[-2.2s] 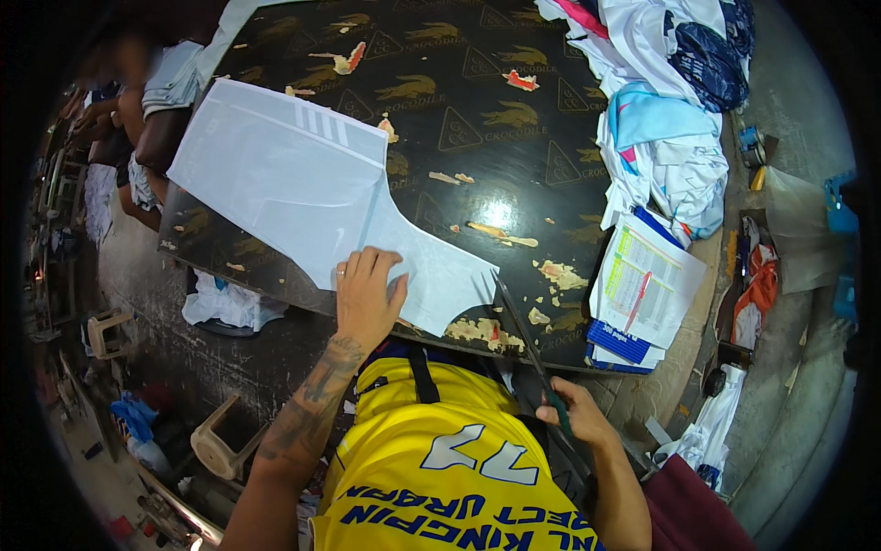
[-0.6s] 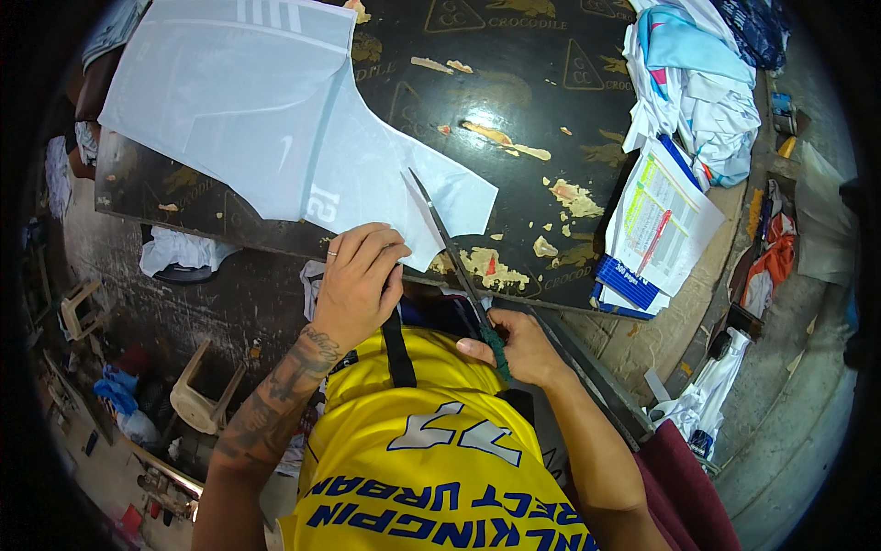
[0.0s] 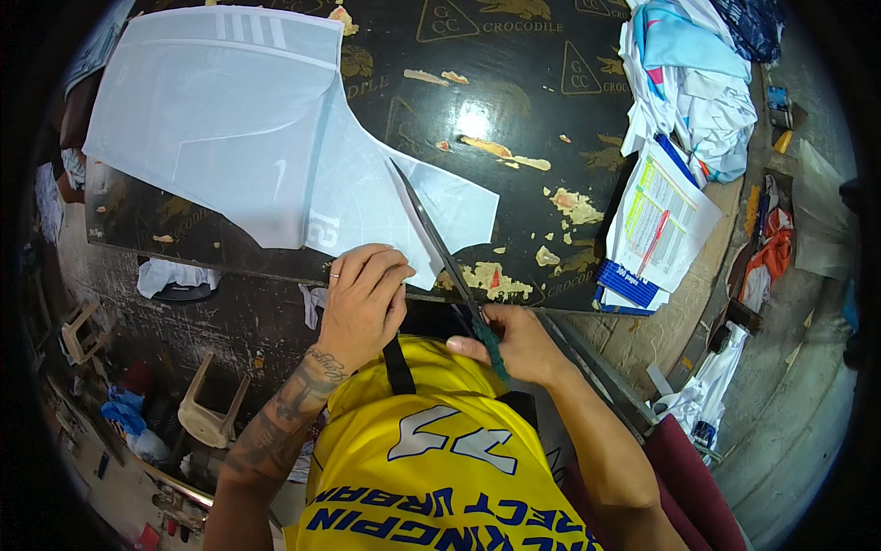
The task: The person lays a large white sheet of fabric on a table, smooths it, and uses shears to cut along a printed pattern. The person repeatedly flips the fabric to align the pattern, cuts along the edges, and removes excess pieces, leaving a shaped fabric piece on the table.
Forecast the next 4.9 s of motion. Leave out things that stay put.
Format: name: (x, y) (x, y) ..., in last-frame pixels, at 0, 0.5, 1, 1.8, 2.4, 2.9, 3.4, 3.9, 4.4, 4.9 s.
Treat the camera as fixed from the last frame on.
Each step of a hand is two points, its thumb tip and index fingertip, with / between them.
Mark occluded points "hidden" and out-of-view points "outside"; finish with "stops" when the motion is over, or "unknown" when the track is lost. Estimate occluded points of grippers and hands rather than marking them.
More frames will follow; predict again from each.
green-handled shears: (452, 269) (443, 253) (567, 249) (543, 223) (410, 220) (396, 196) (400, 204) (392, 199) (371, 187) (347, 161)
pale striped jersey panel: (262, 138) (264, 137) (238, 127) (226, 128) (214, 108) (214, 114) (208, 113) (223, 119) (222, 116) (220, 112)
left hand: (398, 291)/(407, 272) (398, 292)/(406, 274) (453, 269)/(449, 210) (357, 198)/(350, 152) (319, 173)/(322, 165) (357, 180)/(365, 172) (302, 64)/(312, 38) (299, 169)/(313, 146) (298, 177)/(315, 154) (295, 178)/(314, 156)
right hand: (451, 347)/(478, 344) (440, 328)/(476, 329) (589, 307)/(601, 299) (551, 285)/(565, 277) (421, 306)/(449, 300) (388, 280)/(427, 282) (395, 291)/(431, 289) (383, 291)/(417, 290) (352, 276)/(393, 290) (315, 249)/(360, 273)

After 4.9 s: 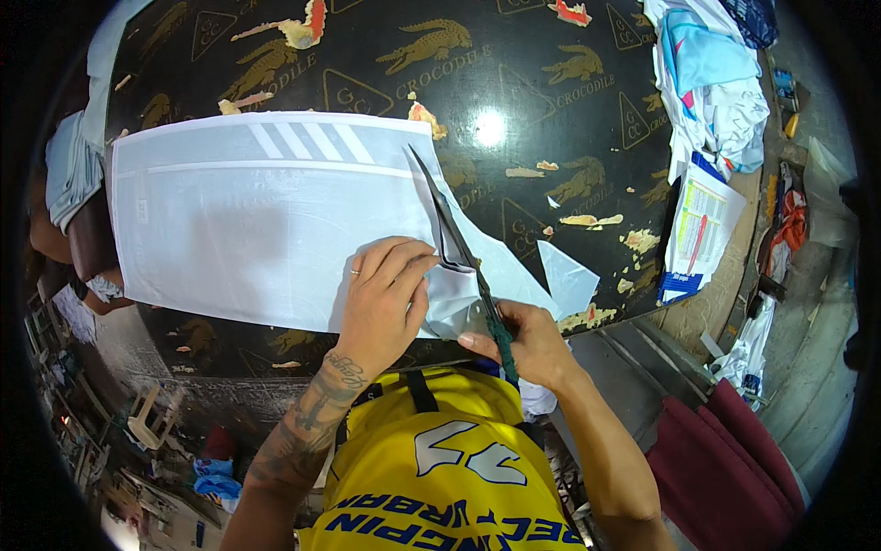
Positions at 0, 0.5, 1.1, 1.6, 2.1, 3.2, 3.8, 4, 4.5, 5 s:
green-handled shears: (471, 264) (451, 249) (629, 257) (643, 250) (662, 228) stops
pale striped jersey panel: (289, 223) (290, 223) (282, 221) (322, 227) (289, 240) (311, 326) (190, 263) (190, 263) (297, 256) (260, 283)
triangular fabric offcut: (567, 278) (567, 278) (567, 278) (567, 278) (567, 278) hidden (268, 286) (263, 271) stops
left hand: (421, 286)/(433, 262) (411, 288)/(429, 265) (424, 137)/(420, 103) (600, 326)/(605, 311) (382, 260)/(362, 258) (547, 377)/(521, 299) (279, 288)/(278, 283) (282, 285)/(254, 288) (444, 303)/(434, 289) (498, 314)/(485, 306)
right hand: (459, 341)/(490, 341) (433, 326)/(466, 331) (607, 301)/(614, 307) (633, 293)/(646, 283) (542, 209)/(543, 206) (597, 312)/(603, 308) (265, 212)/(254, 175) (300, 165)/(301, 119) (555, 254)/(566, 243) (575, 247)/(577, 235)

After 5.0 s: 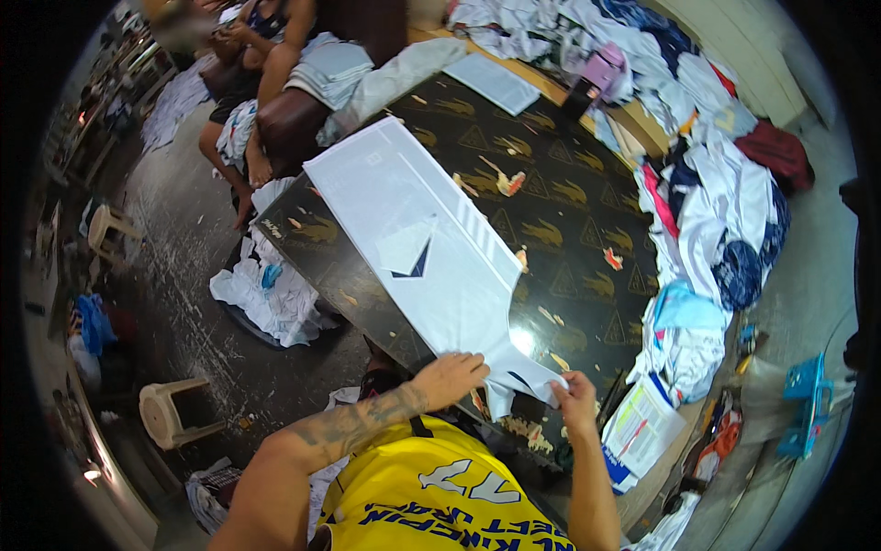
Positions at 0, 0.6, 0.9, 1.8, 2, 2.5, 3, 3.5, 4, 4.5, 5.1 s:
pale striped jersey panel: (420, 241) (383, 219) (398, 233) (411, 205) (407, 206) (469, 91) (495, 83) stops
white sheet with navy Brandon 7 print: hidden hidden hidden hidden hidden hidden hidden hidden (696, 229) (644, 280) (490, 63)
left hand: (483, 386)/(480, 375) (348, 243)/(333, 225) (361, 212)/(357, 198) (359, 181)/(356, 173) (351, 205)/(348, 192) (438, 80)/(437, 70) (485, 78)/(487, 60) (503, 188)/(519, 164) (490, 225)/(500, 195) (507, 341)/(567, 299) (152, 57)/(148, 43)
right hand: (548, 382)/(553, 376) (411, 151)/(426, 153) (490, 317)/(489, 335) (473, 186)/(478, 193) (480, 223)/(492, 221) (521, 115)/(530, 111) (525, 107)/(541, 109) (568, 273)/(575, 278) (685, 266)/(692, 273) (562, 306)/(558, 313) (790, 224)/(801, 203)

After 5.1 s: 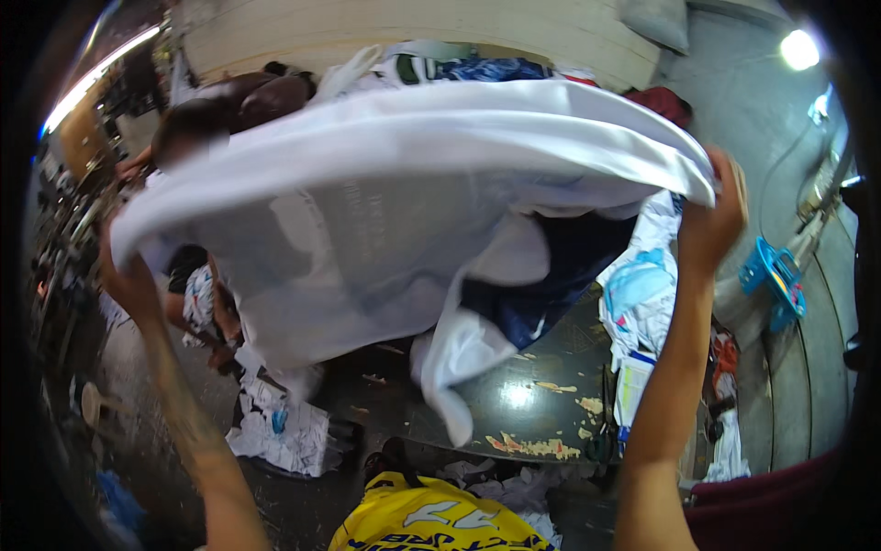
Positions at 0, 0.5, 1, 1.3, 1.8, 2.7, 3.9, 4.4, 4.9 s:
green-handled shears: (606, 416) (606, 416) (606, 416) (606, 416) (608, 416) (505, 468) (420, 351) (389, 303) (369, 270)
white sheet with navy Brandon 7 print: (399, 220) (390, 352) (420, 343) (418, 325) (414, 342) (398, 369) (348, 378) (339, 388) (330, 347)
left hand: (133, 245)/(122, 230) (322, 402)/(304, 369) (353, 281)/(339, 252) (404, 246)/(391, 217) (476, 458)/(484, 444) (478, 465)/(478, 462) (473, 455)/(478, 462) (486, 461)/(488, 477) (367, 342)/(353, 316)
right hand: (654, 185)/(657, 163) (511, 424)/(524, 386) (481, 403)/(507, 374) (549, 342)/(562, 310) (598, 453)/(607, 450) (509, 500)/(525, 502) (418, 386)/(450, 400) (381, 333)/(410, 351) (352, 282)/(371, 298)

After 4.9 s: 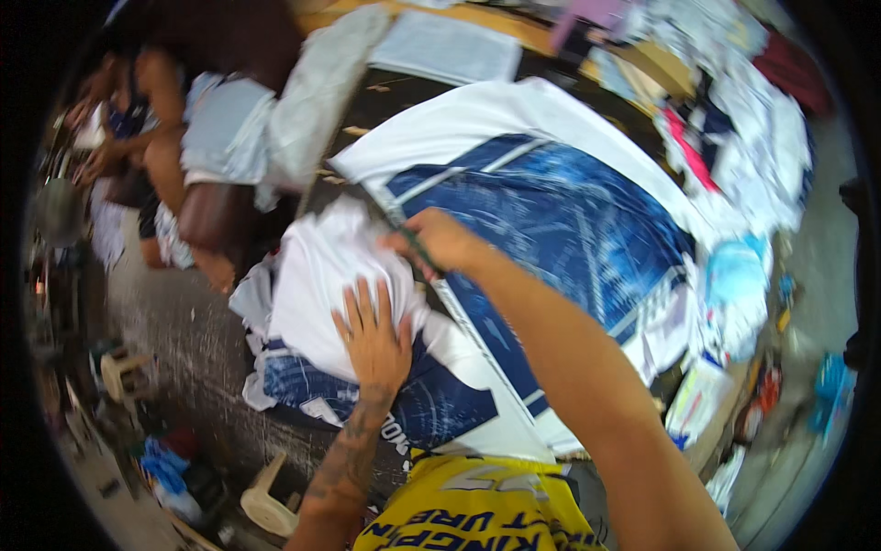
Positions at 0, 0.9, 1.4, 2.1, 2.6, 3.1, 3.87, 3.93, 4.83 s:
green-handled shears: (406, 237) (690, 407) stops
white sheet with navy Brandon 7 print: (351, 337) (372, 362) (415, 369) (576, 511) (492, 348) (491, 341) (492, 282) (490, 276) (478, 339)
white fabric piece with navy Phantom print: (551, 227) (550, 362) (759, 196) stops
left hand: (403, 319)/(379, 283) (504, 383)/(498, 364) (355, 383)/(324, 356) (223, 473)/(202, 459) (342, 321)/(319, 291) (366, 210)/(355, 169) (324, 382)/(345, 367) (344, 378)/(366, 363) (282, 453)/(280, 437)
right hand: (375, 244)/(409, 262) (551, 436)/(576, 394) (500, 452)/(519, 386) (721, 537)/(729, 525) (664, 388)/(689, 385) (612, 311)/(637, 284) (561, 448)/(566, 439) (567, 437)/(572, 427) (555, 485)/(557, 475)

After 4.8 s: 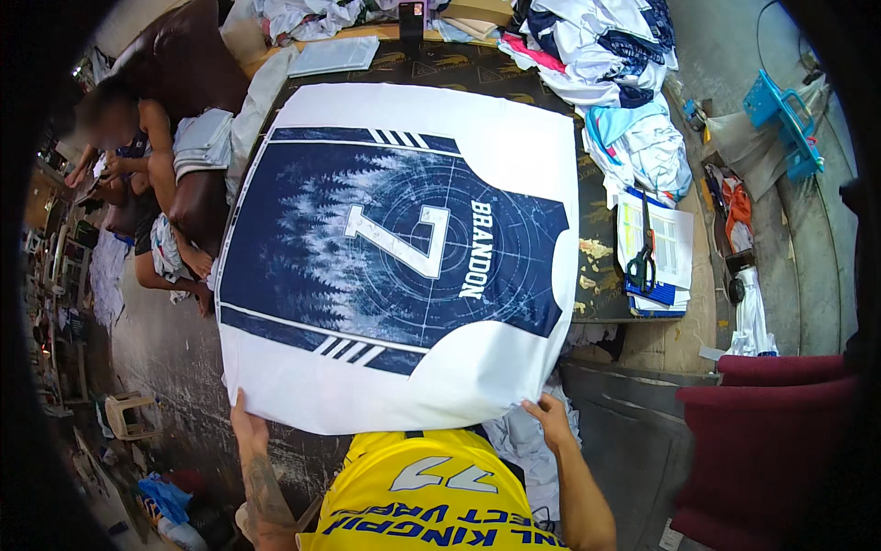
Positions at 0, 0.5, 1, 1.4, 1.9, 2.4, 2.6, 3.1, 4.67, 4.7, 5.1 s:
white sheet with navy Brandon 7 print: (399, 248) (404, 226) (419, 233) (431, 209) (431, 209) (419, 205) (412, 212) (414, 225) (429, 207) (429, 187) (418, 162)
left hand: (236, 388)/(238, 381) (233, 230)/(234, 235) (314, 152)/(301, 128) (287, 162)/(281, 153) (344, 412)/(346, 397) (324, 341)/(355, 345) (313, 333)/(347, 319) (325, 343)/(343, 330) (306, 127)/(288, 116) (303, 136)/(285, 123) (365, 186)/(360, 158)
right hand: (535, 396)/(536, 386) (567, 282)/(577, 264) (518, 205)/(543, 179) (526, 225)/(538, 219) (503, 431)/(502, 429) (544, 339)/(562, 328) (562, 355)/(564, 351) (594, 388)/(601, 386) (587, 136)/(596, 142) (590, 150)/(597, 155) (558, 279)/(569, 282)

